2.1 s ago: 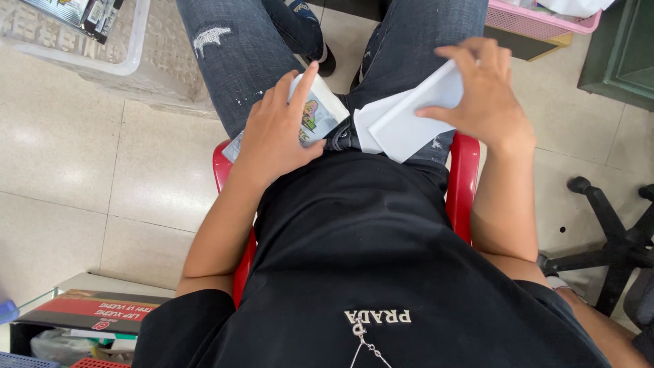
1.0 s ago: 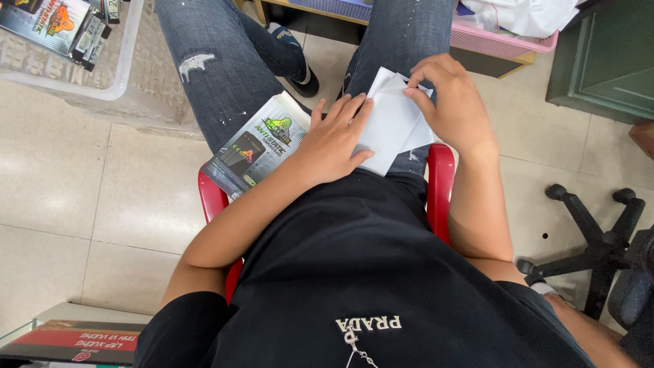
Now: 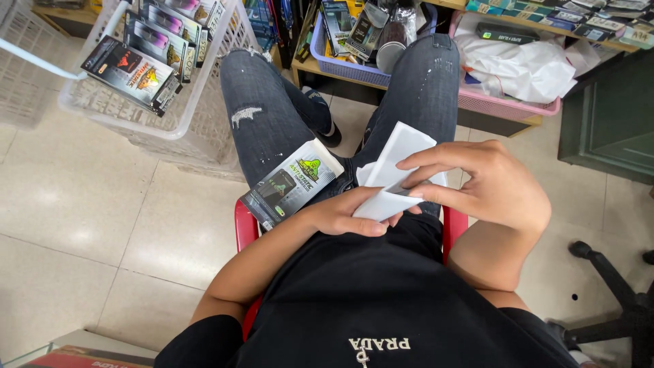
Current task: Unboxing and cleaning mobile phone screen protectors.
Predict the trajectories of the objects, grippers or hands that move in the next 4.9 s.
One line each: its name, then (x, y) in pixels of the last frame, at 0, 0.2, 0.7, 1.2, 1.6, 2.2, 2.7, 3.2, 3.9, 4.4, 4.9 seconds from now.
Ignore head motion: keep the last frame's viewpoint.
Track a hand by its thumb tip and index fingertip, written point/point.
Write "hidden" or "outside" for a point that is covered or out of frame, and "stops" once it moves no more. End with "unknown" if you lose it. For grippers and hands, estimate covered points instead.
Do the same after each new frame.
white paper sleeve: (386, 203) (388, 202) (366, 182) (355, 181) (350, 173) (296, 128) (295, 129) (305, 129) (348, 150) (351, 176) (358, 166)
black Super Glass screen protector: (401, 190) (409, 185) (527, 153) (403, 180) (384, 161) (328, 119) (327, 121) (339, 121) (373, 154) (391, 168) (495, 142)
left hand: (384, 234)/(414, 214) (385, 232)/(414, 212) (358, 200)/(402, 196) (348, 168)/(400, 198) (346, 157)/(402, 202) (294, 135)/(342, 126) (291, 135)/(338, 123) (298, 139)/(348, 125) (335, 150)/(385, 155) (355, 180)/(380, 167) (359, 169)/(355, 155)
right hand: (416, 192)/(408, 166) (425, 185)/(421, 166) (616, 115)/(623, 100) (465, 104)/(435, 125) (456, 90)/(414, 85) (330, 229)/(310, 189) (324, 225)/(305, 179) (351, 210)/(319, 158) (413, 151)/(385, 91) (409, 144)/(411, 133) (570, 131)/(563, 120)

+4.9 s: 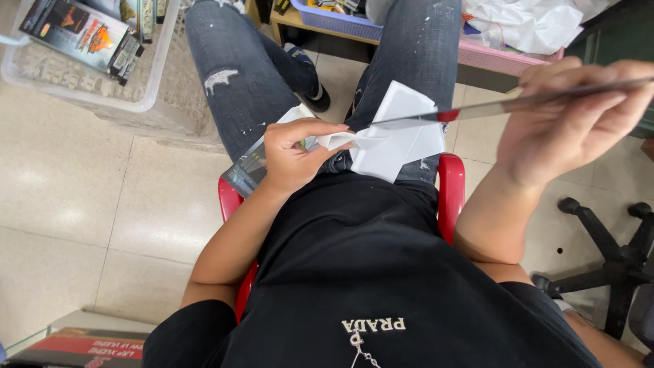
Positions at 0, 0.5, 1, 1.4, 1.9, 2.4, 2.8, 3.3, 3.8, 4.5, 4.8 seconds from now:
silver screen protector box: (257, 158) (257, 158) (257, 158) (257, 158) (257, 158) (293, 147) (299, 133) (297, 133) (298, 138) (318, 134) (318, 140)
white paper sleeve: (345, 139) (342, 139) (344, 138) (349, 139) (329, 144) (393, 99) (403, 110) (368, 138) (372, 124) hidden hidden
black Super Glass screen protector: (501, 106) (453, 112) (422, 115) (411, 113) hidden hidden hidden hidden hidden hidden hidden
left hand: (346, 142)/(341, 127) (346, 144)/(335, 113) (349, 143)/(342, 121) (343, 137)/(338, 122) (333, 134)/(332, 125) (317, 165)/(296, 106) (316, 147)/(292, 100) (319, 149)/(289, 105) (324, 152)/(299, 102) (334, 158)/(319, 94) (325, 164)/(320, 96)
right hand: (591, 92)/(583, 78) (529, 100)/(531, 86) (441, 96)/(489, 75) (454, 105)/(500, 94) (354, 148)/(353, 117) (423, 89)/(437, 83) (453, 126)/(474, 106) (417, 153)/(453, 151) (411, 133)/(444, 121) (388, 142)/(394, 87) (397, 123)/(409, 83)

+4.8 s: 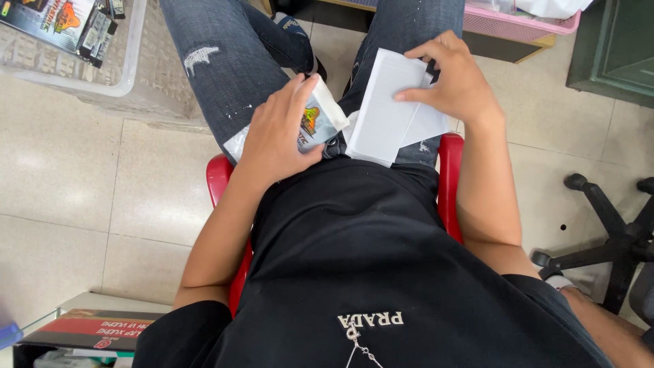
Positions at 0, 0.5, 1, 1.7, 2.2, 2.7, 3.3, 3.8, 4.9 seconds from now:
silver screen protector box: (307, 123) (281, 128) (235, 176) stops
white paper sleeve: (387, 107) (398, 107) (398, 124) (390, 139) (376, 122) (402, 135) (361, 132) stops
black Super Glass screen protector: hidden hidden hidden hidden (517, 100) (526, 153) (405, 189) (308, 68) (331, 60)
left hand: (321, 146)/(312, 73) (307, 152)/(277, 71) (358, 152)/(361, 89) (376, 163)/(416, 129) (382, 162)/(397, 114) (398, 145)/(414, 106) (381, 109)/(454, 210) (241, 29)/(346, 52) (266, 29)/(366, 31)
right hand: (398, 100)/(412, 55) (430, 73)/(434, 68) (453, 91)/(462, 81) (438, 133)/(439, 117) (629, 81)/(648, 80) (645, 81)/(648, 76) (506, 153)/(469, 98) (354, 233)/(319, 164) (375, 160)/(315, 67)

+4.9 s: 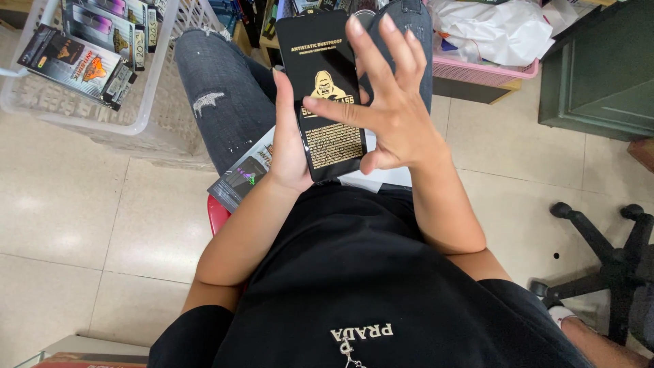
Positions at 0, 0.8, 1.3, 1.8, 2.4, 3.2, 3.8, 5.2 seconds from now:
white paper sleeve: (383, 176) (383, 176) (384, 169) (387, 161) (348, 124) (358, 136) (357, 133) (339, 114)
black Super Glass screen protector: (324, 97) (371, 125) (445, 98) (462, 99) (426, 131) (496, 108) (473, 85) hidden
left hand: (272, 75)/(351, 75) (334, 94)/(390, 113) (390, 174)/(394, 141) (384, 149)/(392, 131) (342, 112)/(339, 83) (359, 136)/(360, 114) (360, 126)/(361, 108) (327, 119)/(317, 77)
right hand: (362, 175)/(311, 103) (396, 98)/(402, 61) (467, 54)/(484, 42) (493, 51)/(506, 38) (441, 83)/(446, 71) (578, 126)/(635, 92) (534, 83)/(600, 68) (352, 109)/(356, 82)

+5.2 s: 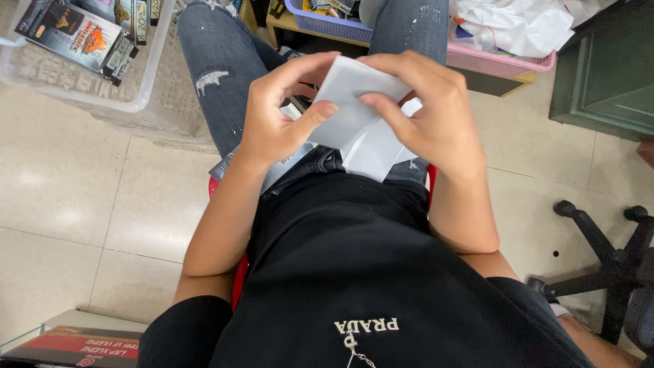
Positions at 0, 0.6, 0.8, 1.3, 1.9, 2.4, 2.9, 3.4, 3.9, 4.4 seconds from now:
silver screen protector box: (274, 158) (285, 143) (274, 138) (288, 141) (306, 149) (303, 136) (252, 163) stops
white paper sleeve: (353, 102) (351, 120) (366, 128) (365, 128) (339, 131) hidden hidden hidden hidden hidden
white paper sleeve: (376, 148) (376, 148) (376, 148) (376, 148) (376, 148) (385, 132) (388, 131) (362, 134) (383, 171) (341, 107)
black Super Glass screen protector: hidden hidden hidden hidden hidden hidden hidden (385, 116) (481, 69) (564, 27)
left hand: (337, 107)/(330, 62) (300, 164)/(292, 110) (299, 153)/(273, 104) (311, 159)/(294, 108) (330, 168)/(308, 111) (317, 163)/(306, 98) (313, 155)/(289, 100) (366, 183)/(398, 128) (376, 199)/(404, 152) (343, 155)/(364, 112)
right hand: (364, 98)/(372, 69) (396, 119)/(409, 107) (413, 129)/(434, 118) (397, 134)/(417, 112) (340, 157)/(353, 88) (384, 132)/(401, 78) (408, 101)/(421, 98) (400, 133)/(414, 120) (420, 146)/(427, 128) (634, 99)/(615, 106)

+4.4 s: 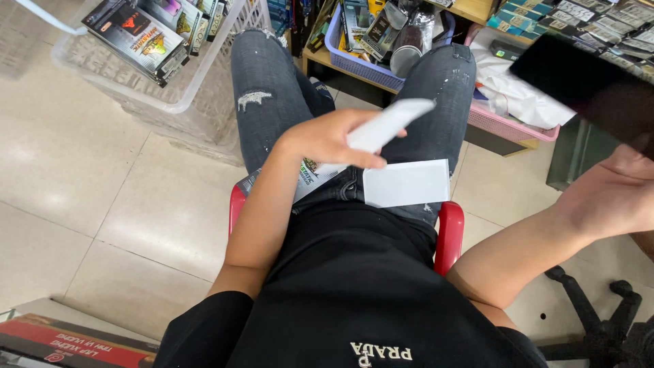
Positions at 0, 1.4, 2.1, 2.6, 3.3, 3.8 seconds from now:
white paper sleeve: (388, 126) (353, 49) (358, 54) (377, 70) (414, 106) (436, 130)
black Super Glass screen protector: (593, 90) (393, 75) (396, 87) (418, 99) (436, 130) (459, 136)
left hand: (382, 169)/(404, 134) (351, 58)/(425, 72) (352, 67)/(418, 70) (377, 86)/(429, 103) (420, 110)/(443, 156) (436, 141)/(447, 130)
right hand: (651, 160)/(633, 164) (469, 161)/(454, 108) (369, 214)/(348, 152) (424, 204)/(382, 127) (483, 134)/(459, 61) (470, 135)/(481, 127)

